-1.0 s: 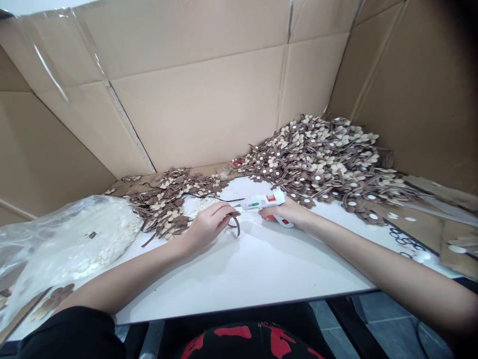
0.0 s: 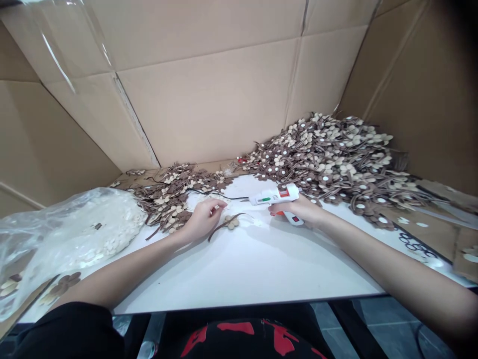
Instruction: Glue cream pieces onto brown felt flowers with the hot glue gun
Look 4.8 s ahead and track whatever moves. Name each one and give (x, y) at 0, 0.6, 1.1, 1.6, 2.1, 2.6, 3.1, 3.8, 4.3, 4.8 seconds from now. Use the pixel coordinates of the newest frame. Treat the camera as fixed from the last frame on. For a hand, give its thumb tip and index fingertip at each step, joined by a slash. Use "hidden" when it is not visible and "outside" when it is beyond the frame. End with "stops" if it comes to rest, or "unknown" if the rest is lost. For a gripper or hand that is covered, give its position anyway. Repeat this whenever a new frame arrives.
white hot glue gun: (276, 196) (263, 210) (263, 209) (270, 203) (272, 202) (269, 208) stops
left hand: (222, 209)/(228, 209) (215, 209)/(226, 208) (217, 209)/(226, 209) (227, 221)/(229, 219) (213, 212)/(225, 210) (219, 210)/(222, 209) (217, 209)/(220, 210) (211, 212)/(216, 211) (219, 210)/(222, 212) (228, 216)/(227, 213)
right hand: (273, 210)/(271, 207) (264, 223)/(267, 223) (264, 223)/(264, 221) (268, 217)/(271, 218) (270, 215)/(272, 217) (270, 222)/(270, 220) (269, 223)/(271, 222) (269, 223)/(272, 223) (270, 224)/(272, 223) (269, 221)/(268, 219)

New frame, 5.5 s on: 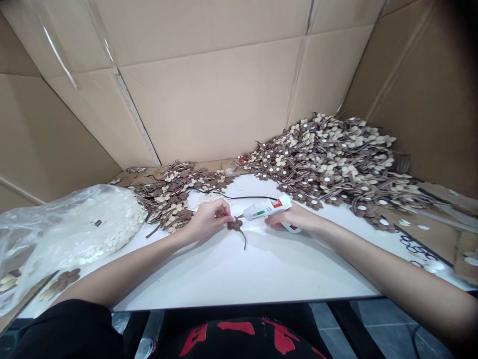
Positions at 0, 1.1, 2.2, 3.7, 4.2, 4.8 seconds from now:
white hot glue gun: (269, 207) (273, 201) (274, 200) (274, 199) (275, 199) (276, 195)
left hand: (234, 218)/(229, 216) (238, 221)/(236, 222) (239, 220)/(243, 222) (237, 227)/(245, 223) (238, 226)/(246, 223) (234, 224)/(243, 215)
right hand: (270, 221)/(269, 220) (272, 214)/(270, 212) (273, 214)/(269, 212) (272, 214)/(269, 212) (273, 213)/(270, 211) (274, 210)/(274, 212)

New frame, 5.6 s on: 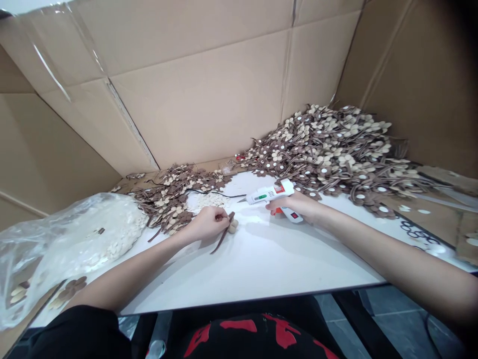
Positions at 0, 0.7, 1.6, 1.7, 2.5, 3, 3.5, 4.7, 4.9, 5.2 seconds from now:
white hot glue gun: (272, 192) (264, 206) (259, 209) (259, 209) (259, 209) (263, 205) (259, 209) (275, 186) stops
brown and cream felt flower with cord: (232, 224) (231, 224) (231, 224) (231, 224) (231, 224) (231, 224) (231, 224) (233, 227) (238, 223) (243, 219)
left hand: (227, 221)/(227, 226) (227, 222)/(227, 219) (223, 213)/(228, 214) (224, 214)/(230, 213) (226, 216)/(233, 213) (224, 213)/(233, 212) (225, 212)/(234, 211) (243, 215)/(252, 220) (240, 227)/(252, 228) (245, 223)/(250, 226)
right hand: (270, 207)/(272, 210) (265, 220)/(262, 216) (262, 222)/(263, 220) (262, 222)/(263, 220) (264, 223)/(266, 222) (265, 220)/(263, 216) (262, 223)/(260, 219) (268, 200)/(271, 203) stops

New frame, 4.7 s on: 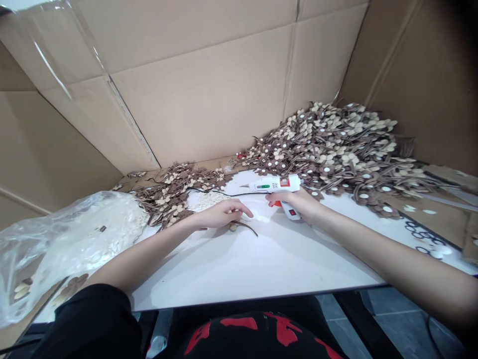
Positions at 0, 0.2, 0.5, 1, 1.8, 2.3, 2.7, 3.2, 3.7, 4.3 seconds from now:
white hot glue gun: (277, 184) (277, 184) (277, 184) (270, 190) (263, 195) (263, 197) (261, 198) (261, 200) (265, 194) (268, 185)
brown and cream felt flower with cord: (234, 225) (239, 221) (244, 217) (245, 218) (247, 218) (254, 221) (256, 224) (257, 226) (256, 224) (260, 226)
left hand: (244, 213)/(253, 218) (242, 226)/(253, 226) (246, 221)/(251, 224) (251, 211)/(253, 211) (246, 212)/(248, 214) (248, 222)/(253, 223) (247, 226)/(254, 229) (246, 232)/(255, 233) (248, 230)/(255, 233) (253, 231)/(261, 234)
right hand: (269, 198)/(273, 201) (269, 198)/(273, 200) (269, 198)/(273, 200) (259, 204)/(261, 199) (254, 212)/(261, 209) (256, 213)/(262, 210) (258, 216)/(261, 210) (259, 217)/(262, 209) (257, 206)/(263, 206) (258, 197)/(255, 194)

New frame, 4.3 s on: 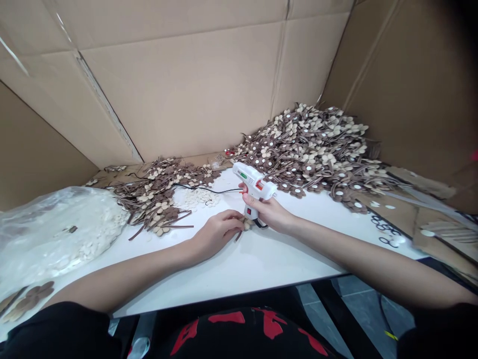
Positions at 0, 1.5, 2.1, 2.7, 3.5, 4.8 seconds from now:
white hot glue gun: (255, 182) (258, 178) (269, 166) (270, 165) (286, 160) (268, 179)
brown and cream felt flower with cord: (246, 223) (247, 222) (246, 222) (218, 183) hidden hidden
left hand: (240, 228)/(247, 231) (236, 229)/(243, 232) (251, 228)/(248, 222) (225, 188)/(221, 187) (189, 180)/(192, 179) (165, 181)/(164, 180)
right hand: (245, 194)/(242, 192) (249, 190)/(245, 183) (261, 176)/(257, 170) (264, 171)/(260, 171) (272, 167)/(267, 170) (255, 190)/(254, 194)

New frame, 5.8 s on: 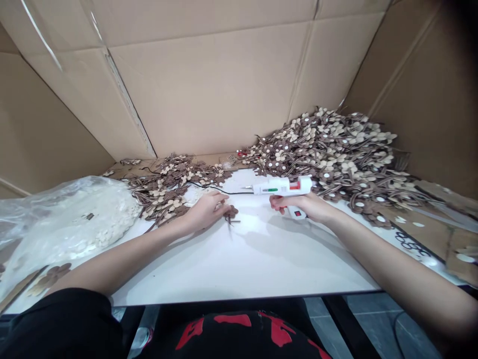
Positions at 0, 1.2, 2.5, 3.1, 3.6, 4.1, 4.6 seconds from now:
white hot glue gun: (285, 186) (262, 201) (264, 198) (264, 199) (264, 197) (267, 194) (268, 192)
left hand: (231, 205)/(232, 202) (203, 202)/(206, 199) (215, 198)/(218, 199) (224, 201)/(221, 195) (228, 203)/(225, 199) (229, 207)/(230, 209) (229, 209)/(234, 211)
right hand: (275, 204)/(276, 205) (264, 217)/(268, 217) (264, 214)/(266, 213) (262, 214)/(264, 212) (261, 211)/(261, 208) (263, 208)/(263, 206) (264, 208)/(264, 205)

